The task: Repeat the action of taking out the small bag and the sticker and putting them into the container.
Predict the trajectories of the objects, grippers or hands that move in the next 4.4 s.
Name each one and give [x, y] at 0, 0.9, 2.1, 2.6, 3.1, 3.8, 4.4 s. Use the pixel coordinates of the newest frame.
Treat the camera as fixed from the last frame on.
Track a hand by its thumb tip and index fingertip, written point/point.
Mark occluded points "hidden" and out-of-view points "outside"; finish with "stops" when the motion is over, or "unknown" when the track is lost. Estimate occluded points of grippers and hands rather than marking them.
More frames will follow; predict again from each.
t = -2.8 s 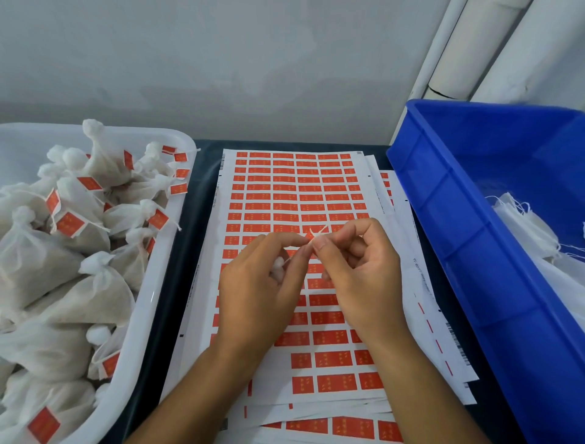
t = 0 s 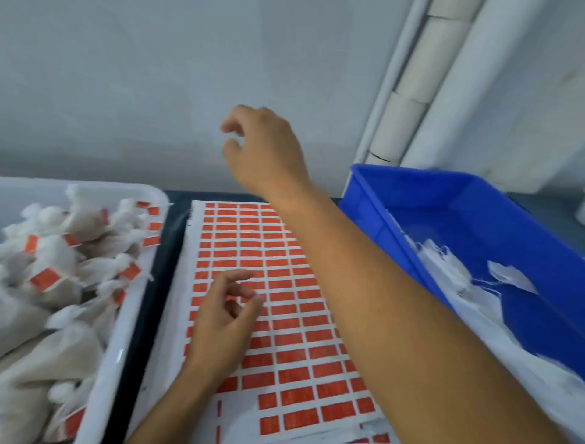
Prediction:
small white drawstring bag: hidden hidden [389, 171] [250, 239] [258, 299] [273, 322] [268, 316]
left hand: [262, 290]/[253, 275] [262, 287]/[252, 274] [260, 291]/[253, 277] [223, 263]/[231, 248] [257, 280]/[258, 280] [290, 307]/[288, 299] [284, 312]/[283, 323]
right hand: [247, 142]/[238, 131] [396, 224]/[401, 225] [405, 156]/[405, 162] [274, 212]/[273, 222] [256, 283]/[258, 263] [273, 274]/[265, 271] [306, 250]/[296, 248]

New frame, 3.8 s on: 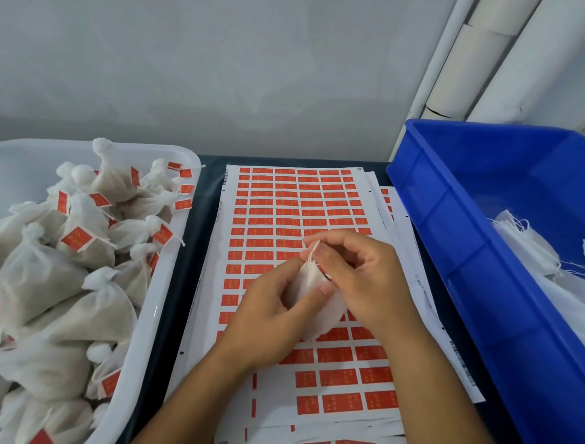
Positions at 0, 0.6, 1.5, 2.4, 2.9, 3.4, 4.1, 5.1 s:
small white drawstring bag: [315, 298] [309, 290] hidden [275, 249] [294, 287] [292, 291] [290, 298] [291, 286]
left hand: [336, 282]/[333, 272] [328, 287]/[326, 299] [291, 246]/[320, 257] [261, 234]/[293, 249] [311, 277]/[305, 306] [311, 278]/[326, 302] [272, 259]/[290, 289] [261, 234]/[303, 260]
right hand: [315, 243]/[307, 239] [357, 217]/[345, 214] [296, 258]/[282, 256] [303, 246]/[299, 246] [291, 265]/[287, 260] [296, 268]/[287, 266] [291, 282]/[287, 273] [281, 292]/[272, 261]

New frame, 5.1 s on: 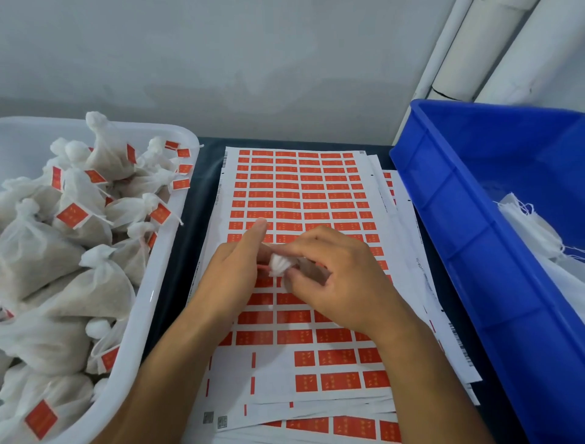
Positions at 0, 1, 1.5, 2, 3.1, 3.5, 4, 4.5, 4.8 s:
small white drawstring bag: [291, 266] [305, 255] [305, 267] [299, 262] [288, 269] [310, 253] [304, 252] [306, 255] [308, 255]
left hand: [260, 214]/[303, 241] [289, 235]/[290, 241] [294, 237]/[294, 243] [285, 231]/[299, 239] [250, 214]/[256, 222] [271, 244]/[256, 220] outside outside/[307, 425] [286, 407]/[298, 414]
right hand: [280, 272]/[271, 242] [300, 229]/[293, 231] [303, 236]/[284, 240] [300, 234]/[286, 237] [271, 257]/[286, 250] [300, 232]/[316, 224] [300, 235]/[312, 221] [300, 236]/[312, 225] [302, 235]/[312, 226]

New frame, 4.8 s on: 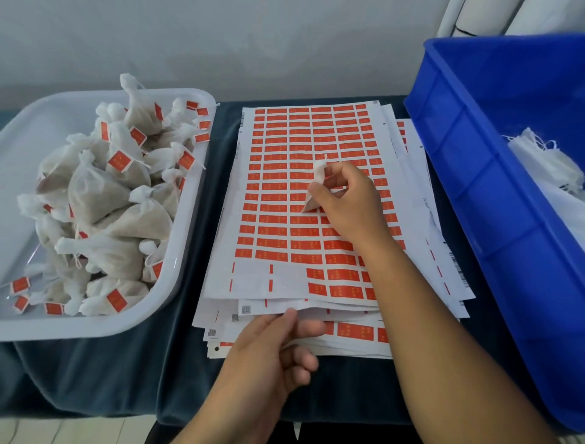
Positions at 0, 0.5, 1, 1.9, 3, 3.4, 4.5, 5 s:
small white drawstring bag: [314, 192] [315, 193] [317, 189] [292, 173] [292, 173] [292, 173] [292, 173] [300, 175]
red sticker: [327, 290] [327, 290] [327, 290] [327, 290] [307, 267] [315, 266] [338, 157] [336, 158]
sheet of red stickers: [311, 199] [314, 198] [317, 197] [313, 191] [312, 192] [314, 193] [311, 211] [311, 211]
left hand: [296, 310]/[307, 319] [296, 291]/[316, 326] [321, 272]/[320, 278] [301, 263]/[312, 258] [302, 269]/[310, 270] [302, 268]/[307, 276] [305, 189]/[291, 150] [308, 174]/[306, 161]
right hand: [310, 178]/[320, 170] [310, 178]/[321, 169] [316, 173]/[326, 166] [307, 271]/[307, 263] [308, 268]/[311, 272] [319, 259]/[324, 269] [344, 158]/[350, 163] [344, 160]/[350, 157]

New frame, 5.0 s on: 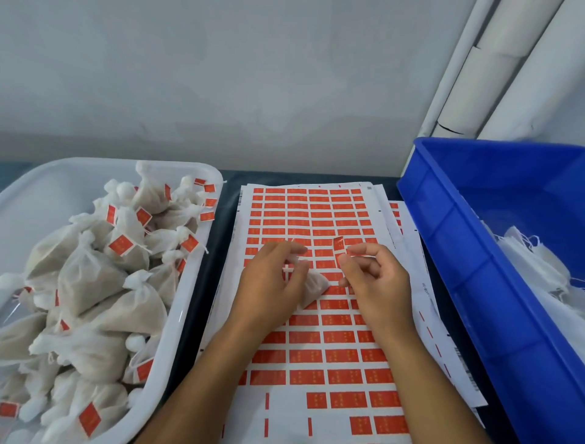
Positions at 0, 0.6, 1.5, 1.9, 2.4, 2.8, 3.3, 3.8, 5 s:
small white drawstring bag: [311, 285] [314, 316] [314, 331] [314, 334] [309, 295] [306, 293] [294, 288] [291, 291] hidden
red sticker: [339, 246] [325, 255] [306, 269] [308, 271] [323, 259] [324, 257] [319, 259] [320, 263] hidden
left hand: [310, 260]/[308, 246] [304, 268]/[316, 238] [316, 269]/[311, 230] [320, 272]/[317, 234] [329, 272]/[319, 251] [326, 268]/[321, 260] [314, 261]/[315, 264] [321, 263]/[317, 262] unknown
right hand: [347, 251]/[353, 247] [338, 256]/[344, 245] [318, 268]/[330, 251] [320, 268]/[318, 265] [337, 254]/[346, 249] [335, 257]/[344, 254] [322, 258]/[340, 236] [328, 258]/[321, 255] unknown

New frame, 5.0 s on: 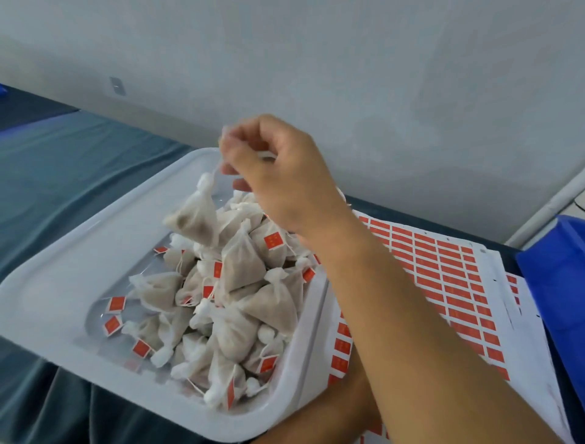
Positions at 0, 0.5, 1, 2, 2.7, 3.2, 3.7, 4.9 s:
small white drawstring bag: hidden hidden hidden hidden [542, 249] [416, 322] [410, 321] [430, 331]

